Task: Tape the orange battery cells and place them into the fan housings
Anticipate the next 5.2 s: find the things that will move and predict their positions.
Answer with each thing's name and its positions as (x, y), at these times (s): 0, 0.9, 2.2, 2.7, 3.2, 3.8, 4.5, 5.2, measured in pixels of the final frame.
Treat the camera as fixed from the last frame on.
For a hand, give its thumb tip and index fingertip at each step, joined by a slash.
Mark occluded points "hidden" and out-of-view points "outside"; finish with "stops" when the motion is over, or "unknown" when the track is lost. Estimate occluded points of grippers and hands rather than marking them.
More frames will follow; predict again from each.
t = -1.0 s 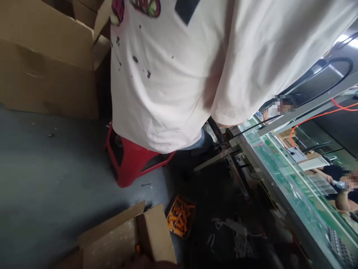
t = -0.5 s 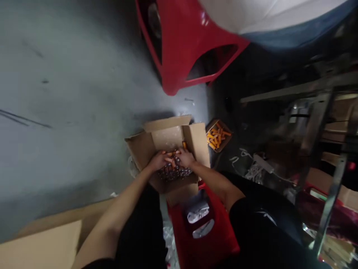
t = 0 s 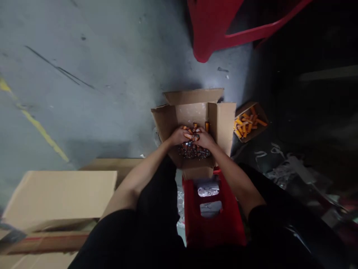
handful of orange batteries: (191, 134) (248, 128) hidden hidden hidden hidden hidden hidden
handful of orange batteries: hidden hidden (188, 127) (187, 132) (252, 127) hidden hidden hidden
right hand: (191, 146)/(188, 139) (246, 131)/(247, 125) (188, 127)/(188, 125) unknown

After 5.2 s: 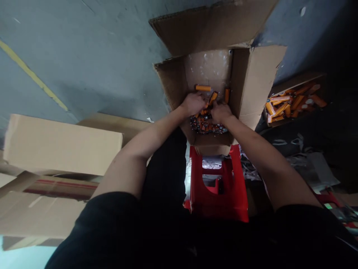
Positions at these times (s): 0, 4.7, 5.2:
left hand: (204, 105)/(205, 104) outside outside

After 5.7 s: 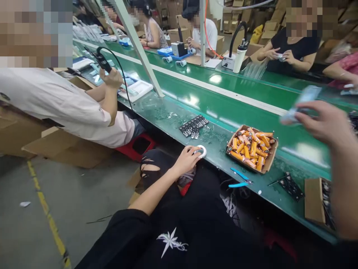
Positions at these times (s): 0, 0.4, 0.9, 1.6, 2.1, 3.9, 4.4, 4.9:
white tape roll: (200, 152) (192, 157) (207, 164) (215, 152) (213, 161) (209, 145) stops
light blue fan housing: hidden (210, 135) (213, 132) (213, 132) (213, 132) (220, 125) (230, 109) (230, 111)
orange battery cell: hidden hidden hidden (251, 131) (225, 157) hidden (252, 104) (234, 112)
left hand: (198, 157)/(201, 154) (191, 162)/(195, 159) (196, 177)/(209, 165) (212, 158)/(215, 159) (206, 163)/(212, 164) (215, 129)/(213, 125) (229, 113)/(229, 111) (234, 108)/(235, 109)

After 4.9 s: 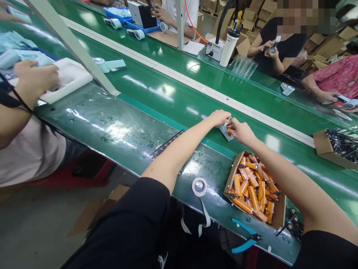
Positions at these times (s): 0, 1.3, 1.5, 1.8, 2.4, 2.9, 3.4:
white tape roll: (200, 187) (192, 194) (173, 190) (187, 198) (198, 227) stops
light blue fan housing: (225, 130) (251, 169) stops
orange battery cell: (229, 129) (261, 186) stops
orange battery cell: hidden hidden hidden (240, 189) (236, 267) (224, 251) (222, 256)
left hand: (226, 121)/(227, 122) (188, 213)/(191, 204) (168, 206)/(179, 202) (174, 216)/(191, 214) (181, 244)/(203, 247) (182, 243)/(201, 242) (180, 243)/(200, 241)
right hand: (227, 132)/(228, 126) outside/(189, 265) (226, 225)/(217, 216) (241, 189)/(234, 183) outside/(245, 249) (227, 265)/(234, 247) outside/(229, 246)

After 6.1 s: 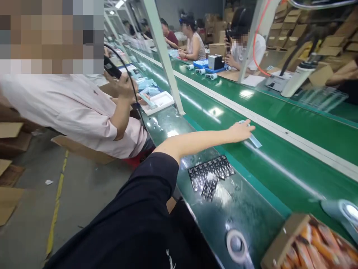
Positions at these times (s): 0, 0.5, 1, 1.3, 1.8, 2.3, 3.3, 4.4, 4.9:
light blue fan housing: (250, 135) (292, 186) (291, 182) (292, 180) (304, 195) (306, 192) (322, 208) (337, 217) (337, 217)
orange battery cell: hidden (323, 216) (293, 180) (292, 177) (298, 186) (306, 197) (330, 215) stops
left hand: (241, 130)/(241, 133) (278, 170)/(278, 170) (287, 168)/(288, 168) (289, 170)/(291, 170) (296, 177)/(299, 175) (295, 177)/(293, 176) (319, 200)/(335, 196) outside outside

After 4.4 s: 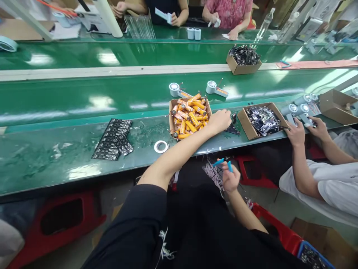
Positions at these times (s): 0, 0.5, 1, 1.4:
blue-handled cutters: (225, 164) (212, 189) (211, 190) (251, 174)
black circuit board strip: (231, 122) (191, 176) (194, 181) (246, 152)
left hand: (228, 118)/(227, 119) (188, 177)/(188, 185) (190, 185)/(190, 198) (230, 173)/(228, 173)
right hand: (226, 170)/(222, 169) (197, 174)/(190, 171) (197, 178)/(193, 180) (248, 152)/(243, 151)

